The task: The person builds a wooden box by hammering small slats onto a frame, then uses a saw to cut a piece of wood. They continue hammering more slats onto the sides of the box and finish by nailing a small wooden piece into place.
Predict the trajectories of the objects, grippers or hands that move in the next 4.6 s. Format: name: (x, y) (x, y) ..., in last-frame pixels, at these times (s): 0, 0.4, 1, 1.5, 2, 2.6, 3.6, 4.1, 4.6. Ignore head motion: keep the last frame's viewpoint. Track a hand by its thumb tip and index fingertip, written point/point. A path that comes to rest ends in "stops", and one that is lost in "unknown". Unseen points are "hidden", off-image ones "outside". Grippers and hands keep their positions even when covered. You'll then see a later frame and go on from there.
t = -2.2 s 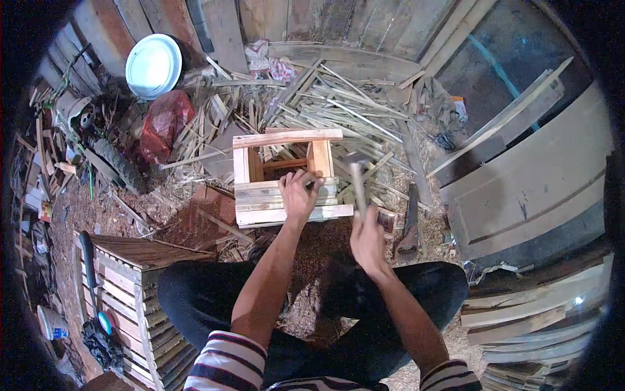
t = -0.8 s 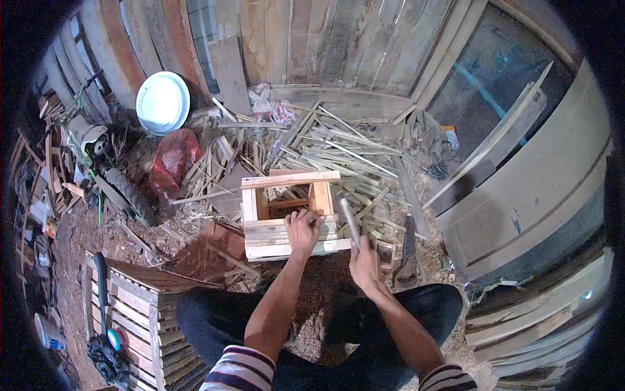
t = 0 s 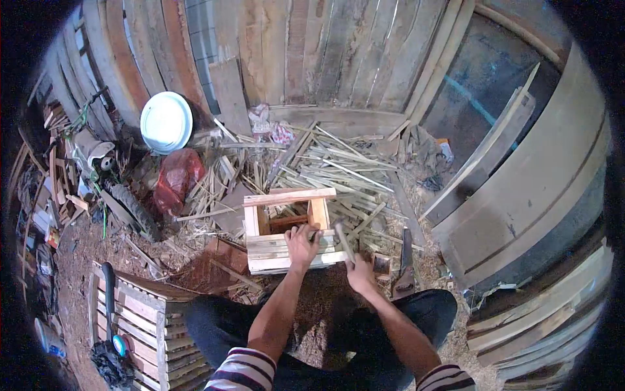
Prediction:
hammer with wooden handle: (346, 245) (361, 240) (372, 248) (364, 268) stops
hand saw: (405, 264) (405, 264) (405, 264) (409, 254) (412, 249) (365, 246) (345, 266) (345, 270) (340, 245)
left hand: (321, 232)/(316, 231) (319, 234)/(316, 234) (375, 250)/(373, 254) (377, 276)/(377, 270) (410, 269)/(411, 268) (316, 230)/(311, 229) stops
right hand: (347, 261)/(353, 260) (359, 248)/(365, 248) (377, 263)/(376, 260) (402, 274)/(405, 266) (412, 256)/(410, 262) (378, 248)/(378, 247) (340, 268)/(342, 281) (346, 281)/(345, 291) (336, 250)/(340, 264)

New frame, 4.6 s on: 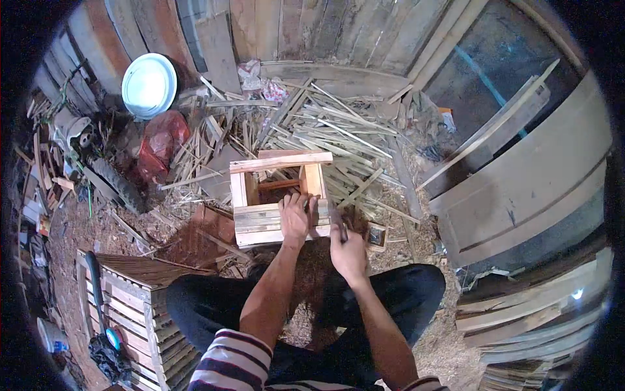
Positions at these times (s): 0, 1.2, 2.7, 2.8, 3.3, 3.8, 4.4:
hand saw: (337, 219) (342, 255) (343, 224) (340, 223) (352, 224) (344, 221) (333, 200)
right hand: (334, 228)/(337, 243) (330, 273)/(334, 285) (342, 232)/(337, 244) (344, 233)/(336, 246) (363, 221)/(357, 239) (348, 244)/(344, 250) (337, 220)/(337, 223)

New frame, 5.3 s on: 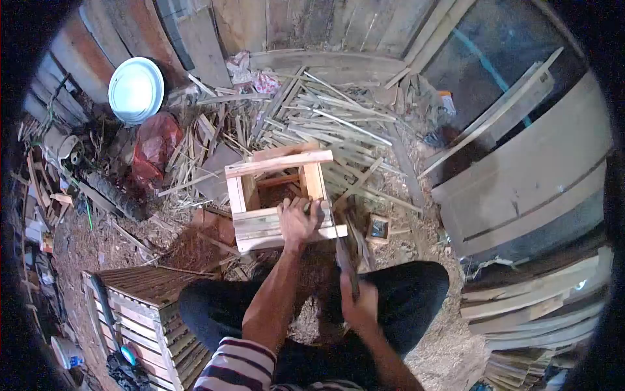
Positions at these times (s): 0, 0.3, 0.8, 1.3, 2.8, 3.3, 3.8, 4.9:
hand saw: (343, 252) (343, 252) (334, 223) (341, 248) (341, 239) (343, 220) (352, 247) (342, 253)
right hand: (341, 267)/(341, 278) (342, 273)/(340, 280) (331, 235)/(331, 242) (342, 259)/(339, 261) (340, 255)/(340, 267) (346, 225)/(341, 244) (361, 272)/(359, 281) (342, 265)/(340, 273)

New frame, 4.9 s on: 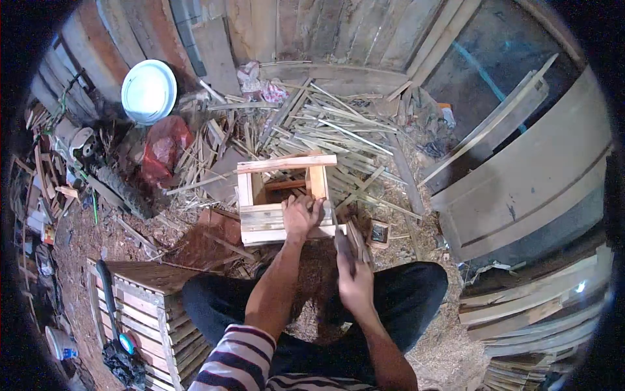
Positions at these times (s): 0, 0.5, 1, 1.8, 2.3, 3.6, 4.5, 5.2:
hand saw: (343, 244) (338, 224) (351, 226) (353, 242) (348, 226) (351, 229) (361, 200) (354, 221)
left hand: (322, 203)/(312, 203) (322, 210)/(314, 209) (323, 203)/(313, 203) (323, 203)/(313, 203) (322, 203)/(314, 203) (322, 209)/(312, 208) (341, 212)/(337, 200) (321, 207)/(321, 201)
right hand: (343, 255)/(340, 265) (334, 235)/(330, 249) (367, 236)/(366, 254) (366, 255)/(362, 275) (357, 235)/(357, 252) (351, 247)/(350, 240) (364, 210)/(363, 224) (359, 225)/(355, 243)

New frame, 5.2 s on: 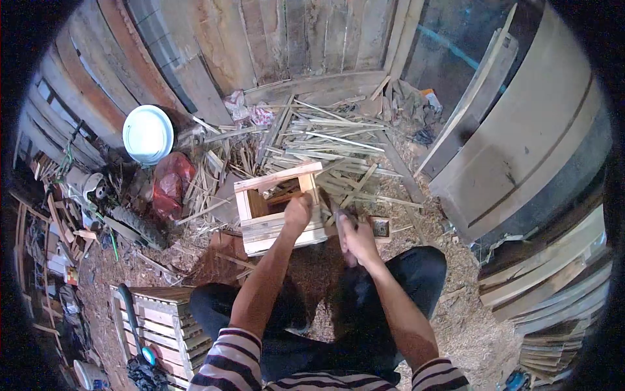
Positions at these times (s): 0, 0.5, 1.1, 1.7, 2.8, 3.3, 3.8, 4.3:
hammer with wooden handle: hidden hidden hidden hidden (365, 244) (358, 231) (367, 251) (409, 185)
hand saw: (339, 217) (328, 227) (330, 234) (412, 200) (415, 221) stops
pale wooden slat: hidden hidden hidden hidden (351, 234) (348, 231) (365, 224) (356, 177)
left hand: (312, 210)/(311, 205) (307, 219)/(298, 209) (306, 220)/(296, 209) (404, 217)/(395, 216) (356, 248)/(353, 242) (359, 239)/(358, 234) (364, 231)/(362, 229) (352, 169)/(343, 162)
right hand: (343, 219)/(344, 237) (333, 231)/(331, 252) (325, 230)/(331, 246) (433, 208)/(423, 213) (395, 247)/(394, 236) (364, 243)/(366, 237) (369, 241)/(373, 237) (394, 207)/(399, 190)

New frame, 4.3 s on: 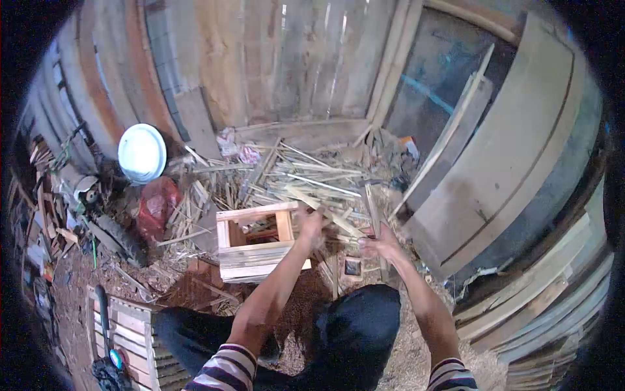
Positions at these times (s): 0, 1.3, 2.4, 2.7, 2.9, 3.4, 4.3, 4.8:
hammer with wooden handle: (376, 223) (302, 220) (305, 220) (306, 223) stops
pale wooden slat: (327, 214) (252, 234) (256, 239) stops
left hand: (324, 207)/(316, 201) (213, 238)/(212, 238) (219, 245)/(217, 245) stops
right hand: (360, 242)/(367, 227) (289, 229)/(293, 222) (298, 233)/(304, 223) (297, 237)/(302, 227) stops

